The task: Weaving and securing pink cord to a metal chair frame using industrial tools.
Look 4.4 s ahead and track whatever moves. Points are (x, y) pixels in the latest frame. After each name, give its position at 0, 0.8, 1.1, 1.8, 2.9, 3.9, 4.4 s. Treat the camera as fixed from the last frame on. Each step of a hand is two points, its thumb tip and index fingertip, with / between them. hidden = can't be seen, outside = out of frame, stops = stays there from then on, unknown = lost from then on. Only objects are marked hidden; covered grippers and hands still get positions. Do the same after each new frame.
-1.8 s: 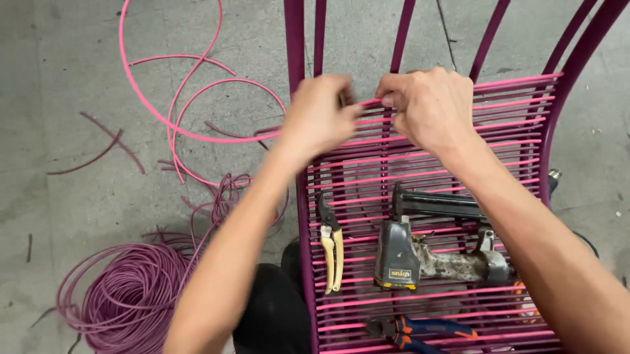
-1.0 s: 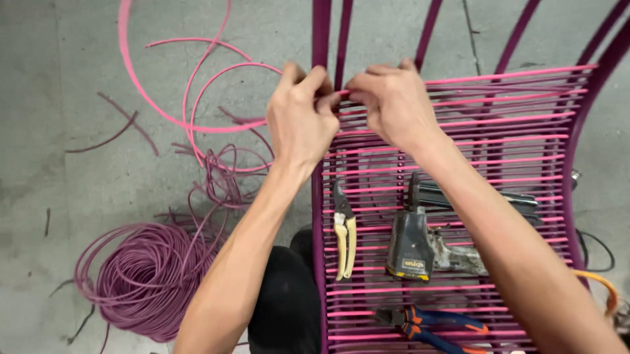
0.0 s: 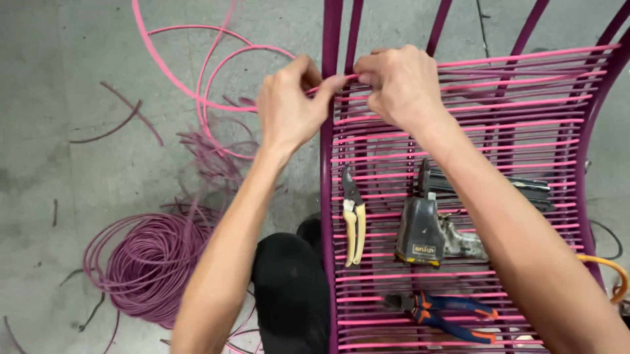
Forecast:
pink cord with purple strands: (315, 90) (353, 83) (352, 76) (334, 89) (331, 93) (332, 92) (344, 91)
left hand: (343, 85)/(318, 87) (336, 101)/(344, 87) (327, 93)/(343, 80) (327, 110)/(342, 92) (335, 96)/(324, 97) (336, 99)/(332, 103) (332, 95)/(329, 89)
right hand: (374, 83)/(360, 77) (372, 82)/(364, 74) (378, 81)/(363, 70) (371, 85)/(362, 75) (363, 81)/(359, 77) (365, 93)/(361, 84) (358, 89)/(357, 83)

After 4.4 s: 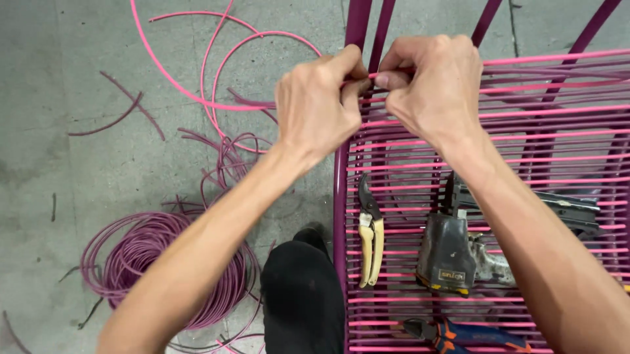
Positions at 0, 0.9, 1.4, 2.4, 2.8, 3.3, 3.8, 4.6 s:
pink cord with purple strands: (370, 77) (350, 83) (380, 75) (264, 99) (270, 98) (269, 98) (270, 96) (374, 69)
grey pneumatic staple gun: (484, 241) (484, 241) (498, 240) (483, 155) (462, 136) (464, 144) (445, 146) (472, 161)
left hand: (356, 81)/(354, 74) (353, 94)/(366, 83) (349, 91)/(367, 75) (340, 95)/(362, 51) (351, 106)/(361, 60) (349, 104)/(362, 60) (355, 107)/(362, 59) (350, 95)/(363, 69)
right hand: (387, 74)/(386, 66) (411, 88)/(401, 66) (491, 289)/(486, 213) (458, 192)/(475, 191) (431, 177)/(449, 166) (439, 181)/(463, 184) (427, 183)/(452, 177) (452, 196)/(467, 159)

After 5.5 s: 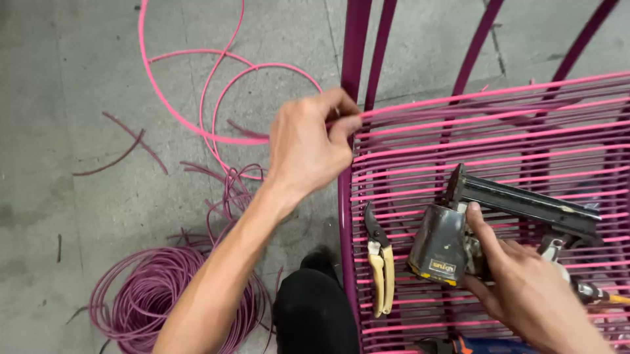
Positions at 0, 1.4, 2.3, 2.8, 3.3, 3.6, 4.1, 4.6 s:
pink cord with purple strands: (364, 115) (357, 118) (352, 131) (328, 132) (359, 116) (361, 136) (368, 143) (368, 129)
left hand: (350, 121)/(353, 113) (354, 120)/(341, 119) (329, 131)/(327, 124) (245, 153)/(249, 145) (369, 156)/(367, 132) (325, 144)/(331, 136) (353, 158)/(339, 150) (349, 140)/(342, 146)
right hand: (470, 282)/(481, 207) (379, 112)/(382, 107) (390, 117)/(388, 113) (379, 121)/(384, 113) (383, 108)/(405, 110) (396, 113)/(403, 110) (424, 145)/(422, 138) (409, 141)/(413, 135)

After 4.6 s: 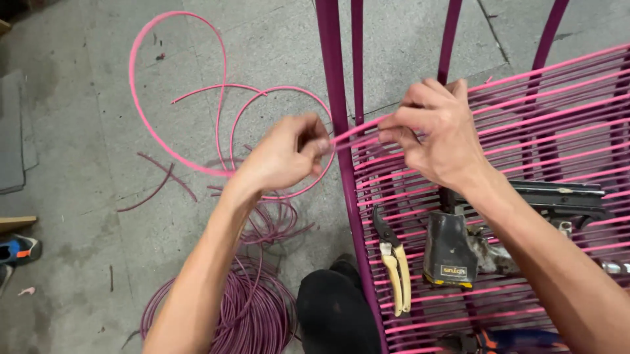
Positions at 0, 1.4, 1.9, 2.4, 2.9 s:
pink cord with purple strands: (345, 136) (350, 120) (327, 135) (337, 127) (355, 124)
left hand: (330, 148)/(326, 154) (329, 145)/(342, 126) (341, 123)/(319, 118) (332, 136)/(346, 124) (331, 143)/(345, 125)
right hand: (383, 139)/(384, 133) (374, 117)/(364, 106) (369, 117)/(363, 104) (370, 116)/(361, 104) (387, 114)/(371, 112)

